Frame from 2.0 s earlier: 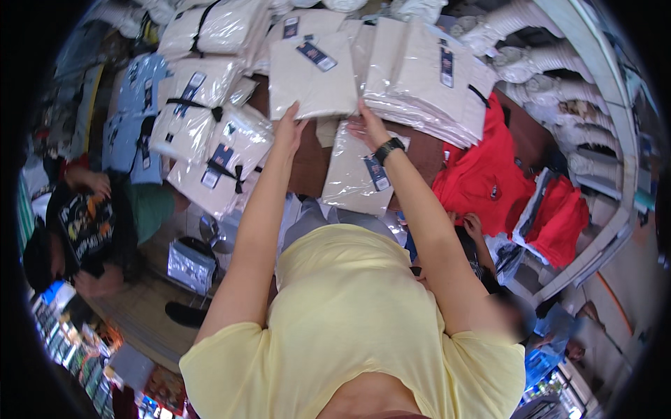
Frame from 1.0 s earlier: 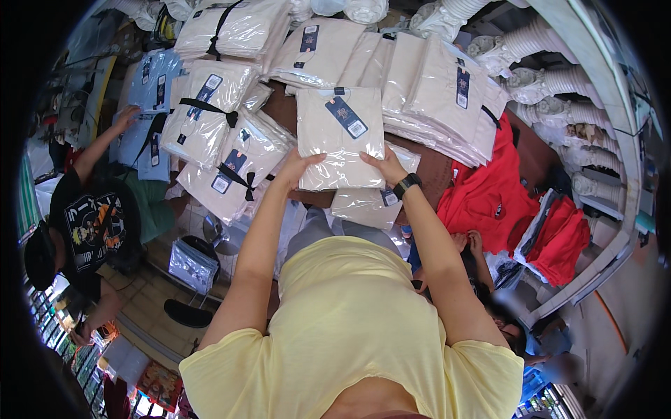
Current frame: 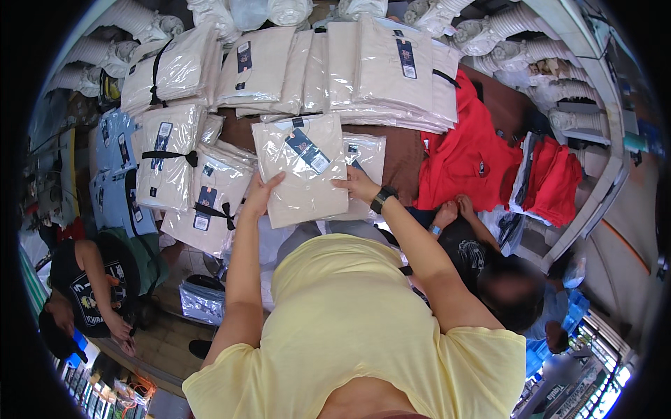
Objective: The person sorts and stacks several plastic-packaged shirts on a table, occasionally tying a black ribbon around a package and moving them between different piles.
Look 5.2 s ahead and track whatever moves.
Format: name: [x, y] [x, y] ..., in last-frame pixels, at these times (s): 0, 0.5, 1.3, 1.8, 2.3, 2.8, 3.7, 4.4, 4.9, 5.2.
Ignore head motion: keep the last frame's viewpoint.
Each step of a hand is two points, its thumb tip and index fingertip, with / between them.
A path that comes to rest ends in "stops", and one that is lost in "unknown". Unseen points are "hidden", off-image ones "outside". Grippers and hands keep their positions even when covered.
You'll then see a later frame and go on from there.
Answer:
bagged cream shirt stack with diagonal navy tag: [301, 170] [290, 170] [298, 163] [291, 84] [302, 64] stops
bagged cream shirt stack with diagonal tag and collar label: [364, 162] [364, 162] [364, 162] [364, 162] [364, 162] [364, 162] [361, 174] [402, 162] stops
bagged cream shirt stack with vertical navy tag: [395, 63] [395, 63] [395, 63] [395, 63] [395, 63] [395, 63] [395, 63] [395, 63] [401, 73] [382, 143]
left hand: [283, 174]/[278, 166] [277, 171]/[272, 159] [277, 165]/[272, 154] [265, 114]/[255, 100] [274, 89]/[259, 76] [357, 84]/[341, 74] [343, 173]/[326, 169] [365, 96]/[342, 81] [384, 90]/[368, 80] [359, 170]/[354, 143]
right hand: [331, 182]/[330, 173] [371, 164]/[375, 158] [327, 169]/[328, 150] [313, 90]/[319, 68] [360, 134]/[369, 124] [426, 109]/[429, 113] [376, 170]/[378, 167] [429, 114]/[439, 114] [419, 88]/[426, 93] [403, 160]/[395, 154]

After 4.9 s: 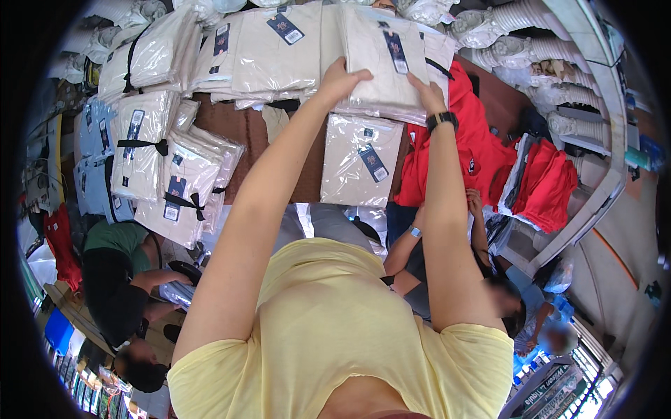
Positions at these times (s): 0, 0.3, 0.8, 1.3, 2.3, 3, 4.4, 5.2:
bagged cream shirt stack with vertical navy tag: [383, 60] [355, 134] [317, 170] [296, 177] [295, 176] [244, 74] [230, 57] [230, 57]
left hand: [363, 78]/[347, 66] [331, 163]/[328, 134] [298, 192]/[293, 178] [275, 197]/[270, 184] [274, 194]/[272, 181] [218, 86]/[195, 70] [321, 105]/[328, 88] [344, 83]/[340, 58]
right hand: [403, 77]/[411, 83] [380, 154]/[373, 146] [339, 182]/[338, 166] [312, 188]/[312, 173] [316, 185]/[319, 168] [262, 83]/[280, 65] [380, 92]/[391, 93] [375, 72]/[378, 76]

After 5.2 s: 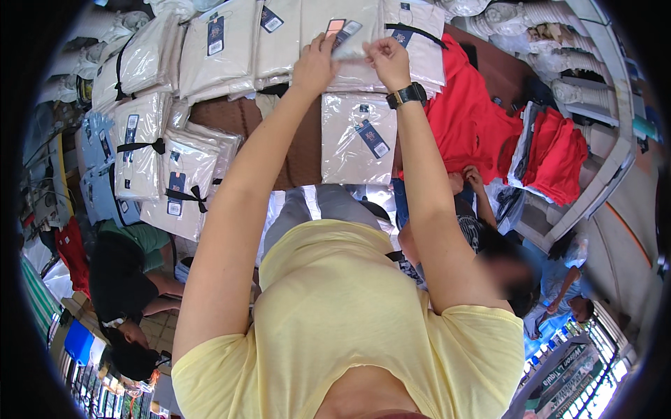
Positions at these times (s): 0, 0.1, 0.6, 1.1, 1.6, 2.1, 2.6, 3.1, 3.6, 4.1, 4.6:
bagged cream shirt stack with orange sticker: [341, 31] [328, 23] [316, 17] [328, 25] [319, 22] [331, 23] [322, 19] [319, 23] stops
left hand: [337, 59]/[330, 35] [328, 47]/[322, 30] [310, 40]/[307, 36] [328, 68]/[322, 34] [314, 53]/[307, 37] [325, 60]/[311, 30] [314, 50]/[297, 35] [315, 47]/[290, 34] [318, 51]/[305, 31] stops
right hand: [367, 45]/[371, 49] [374, 48]/[378, 51] [369, 75]/[379, 75] [354, 54]/[363, 53] [375, 78]/[387, 77] [370, 50]/[366, 52] [367, 83]/[373, 86] [367, 83]/[372, 85] [365, 75]/[375, 75] [355, 61]/[371, 61] [350, 90]/[377, 86]

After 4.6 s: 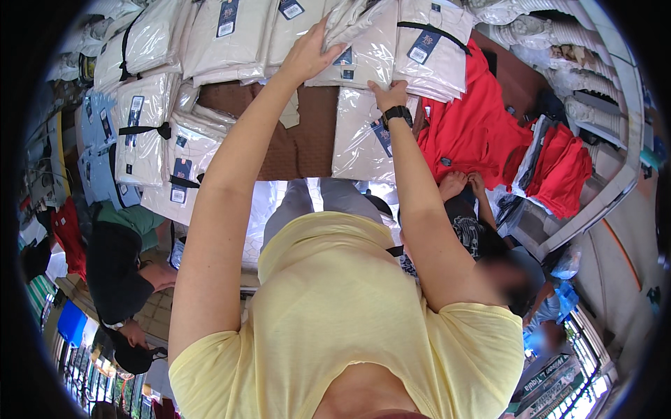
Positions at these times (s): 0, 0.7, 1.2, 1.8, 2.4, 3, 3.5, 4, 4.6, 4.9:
bagged cream shirt stack with orange sticker: [349, 19] [348, 13] [362, 40] [343, 146] [295, 163] [292, 145] [292, 136] stops
bagged cream shirt with navy tag and teal label: [360, 57] [362, 48] [360, 45] [358, 43] [358, 43] [358, 43] [358, 43] [359, 40] [362, 37] [309, 31]
left hand: [343, 44]/[330, 17] [344, 47]/[330, 16] [363, 96]/[378, 63] [311, 163]/[311, 139] [266, 163]/[256, 155] [276, 149]/[254, 133] [273, 138]/[248, 123] [325, 89]/[307, 78] [340, 80]/[329, 49] [303, 60]/[298, 41]
right hand: [369, 85]/[396, 84] [386, 51]/[408, 52] [384, 45]/[392, 43] [368, 162]/[368, 147] [315, 154]/[314, 136] [306, 141]/[327, 124] [319, 143]/[329, 132] [385, 73]/[390, 81] [355, 69]/[361, 59] [364, 71]/[373, 65]

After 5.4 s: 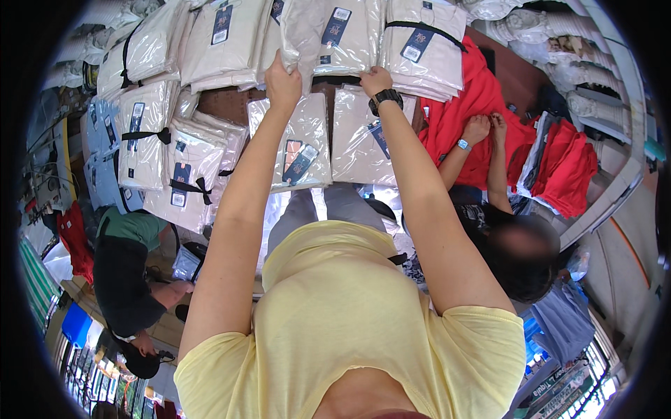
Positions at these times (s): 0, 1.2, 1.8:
bagged cream shirt with navy tag and teal label: [302, 38] [365, 110] [352, 119]
left hand: [293, 65]/[289, 49] [335, 156]/[344, 120] [231, 83]/[229, 89]
right hand: [359, 72]/[369, 70] [381, 111]/[382, 102] [371, 125]/[371, 113]

